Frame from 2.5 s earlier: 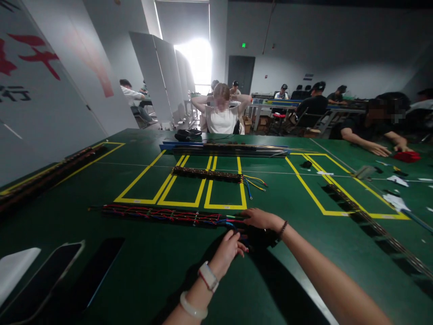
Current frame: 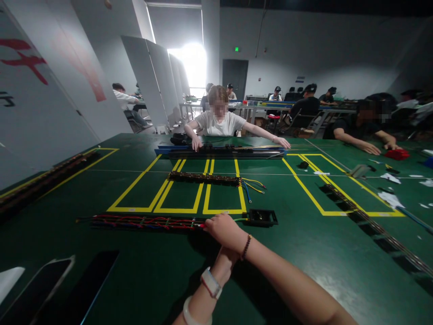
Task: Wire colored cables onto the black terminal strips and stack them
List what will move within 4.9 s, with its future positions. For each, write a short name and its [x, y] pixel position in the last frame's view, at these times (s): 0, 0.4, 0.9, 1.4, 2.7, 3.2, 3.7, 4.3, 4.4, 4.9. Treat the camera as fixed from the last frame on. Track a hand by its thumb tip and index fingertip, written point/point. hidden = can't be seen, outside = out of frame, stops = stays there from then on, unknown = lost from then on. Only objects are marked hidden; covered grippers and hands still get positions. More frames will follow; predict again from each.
left hand: [237, 234]/[239, 238] [238, 234]/[239, 240] [235, 241]/[229, 252] [234, 240]/[234, 239] [242, 239]/[241, 241] [242, 237]/[239, 245] [244, 239]/[242, 247] [241, 235]/[239, 242] stops
right hand: [205, 229]/[209, 229] [241, 221]/[236, 217] [244, 224]/[236, 220] [224, 239]/[219, 220] [243, 235]/[244, 235] [242, 241]/[247, 241] [246, 216]/[250, 218] [244, 232]/[240, 226] [245, 244]/[238, 236] [225, 216]/[228, 222]

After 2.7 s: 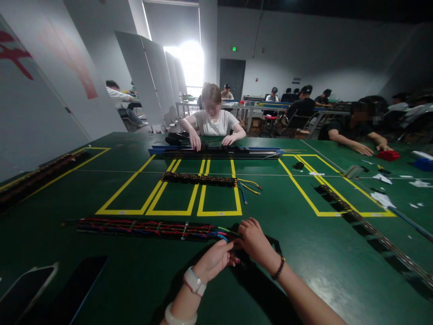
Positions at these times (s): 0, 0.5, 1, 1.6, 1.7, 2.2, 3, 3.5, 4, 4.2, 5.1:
right hand: [238, 238]/[239, 238] [237, 245]/[242, 245] [241, 219]/[246, 221] [239, 235]/[235, 229] [239, 247]/[233, 239] [220, 219]/[223, 224] [234, 220]/[231, 214] [238, 224]/[233, 221] [237, 228]/[229, 221] [231, 239]/[224, 224] [239, 227]/[237, 220]

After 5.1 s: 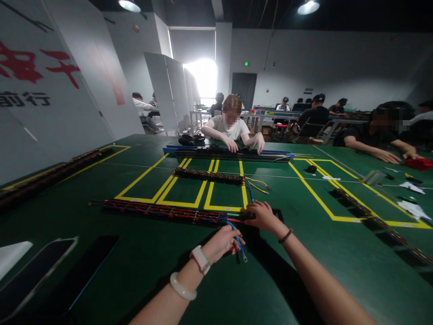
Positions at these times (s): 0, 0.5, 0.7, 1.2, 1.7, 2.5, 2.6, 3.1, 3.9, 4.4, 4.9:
left hand: [241, 231]/[240, 233] [246, 226]/[245, 230] [246, 226]/[244, 230] [243, 228]/[243, 232] [240, 231]/[238, 238] [237, 229]/[242, 238] [238, 231]/[242, 236] [239, 234]/[241, 236] [239, 232]/[233, 243] [232, 229]/[227, 238] [216, 210]/[214, 214]
right hand: [246, 220]/[244, 213] [245, 226]/[247, 223] [245, 228]/[246, 225] [245, 219]/[248, 221] [245, 209]/[247, 210] [241, 237]/[234, 229] [242, 237]/[236, 230] [212, 213]/[218, 218] [243, 225]/[236, 216] [243, 225]/[238, 213] [234, 230]/[227, 218]

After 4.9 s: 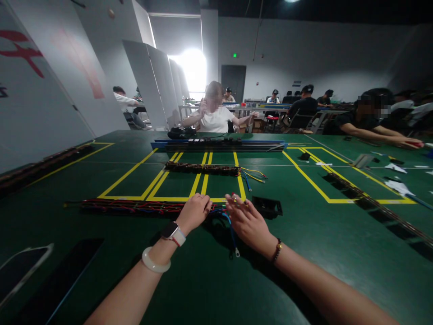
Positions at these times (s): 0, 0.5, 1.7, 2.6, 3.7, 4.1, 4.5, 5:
black terminal strip with red and blue cables: [153, 208] [153, 207] [206, 180] [206, 176] stops
black terminal strip with yellow cables: [370, 204] [370, 204] [370, 204] [370, 204] [381, 217] [372, 214] [352, 197] [288, 188]
left hand: [211, 202]/[210, 206] [211, 202]/[212, 198] [206, 204]/[207, 193] [208, 205]/[210, 196] [208, 207]/[210, 198] [208, 207]/[210, 198] [210, 206]/[212, 199] [234, 242]/[243, 235]
right hand: [233, 221]/[224, 208] [228, 224]/[230, 205] [250, 184]/[257, 180] [337, 203]/[336, 192] [368, 215]/[391, 220] [363, 208]/[387, 215] [342, 200]/[360, 198] [311, 202]/[321, 193]

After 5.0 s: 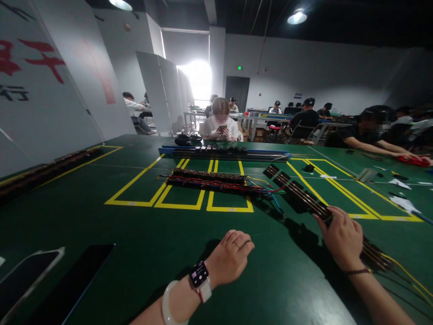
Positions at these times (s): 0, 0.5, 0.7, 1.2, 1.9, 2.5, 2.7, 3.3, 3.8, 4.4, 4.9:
black terminal strip with yellow cables: [318, 209] [326, 200] [327, 193] [238, 212] [186, 202] [190, 205] [192, 206] [186, 203] [188, 201] [188, 202] [186, 206]
left hand: [245, 255]/[254, 247] [233, 238]/[241, 236] [226, 234]/[234, 236] [216, 233]/[221, 243] [204, 231]/[209, 238] [251, 234]/[251, 235] [254, 227]/[255, 232] [249, 230]/[249, 244] [246, 229]/[246, 236] [245, 233]/[244, 245] [249, 236]/[248, 244]
right hand: [319, 216]/[329, 208] [329, 224]/[340, 216] [327, 228]/[342, 218] [239, 227]/[242, 219] [226, 217]/[222, 210] [245, 227]/[244, 231] [247, 227]/[244, 233] [240, 212]/[244, 216] [249, 216]/[248, 218] [244, 218]/[242, 218] [244, 235]/[240, 234]

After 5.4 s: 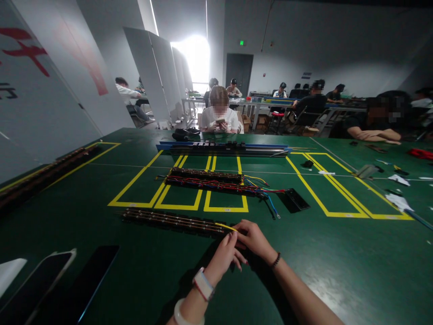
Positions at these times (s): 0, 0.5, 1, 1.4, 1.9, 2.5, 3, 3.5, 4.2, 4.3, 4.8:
left hand: [237, 231]/[240, 236] [233, 229]/[238, 235] [237, 232]/[239, 240] [233, 231]/[236, 239] [233, 235]/[234, 243] [236, 231]/[236, 237] [234, 230]/[235, 230] [235, 231]/[236, 232] [236, 231]/[237, 238] [236, 232]/[237, 239] [234, 236]/[233, 244]
right hand: [234, 232]/[232, 234] [233, 238]/[232, 237] [236, 219]/[236, 220] [238, 219]/[235, 218] [234, 223]/[233, 216] [233, 228]/[231, 224] [234, 231]/[230, 229] [235, 236]/[233, 233] [238, 220]/[233, 218] stops

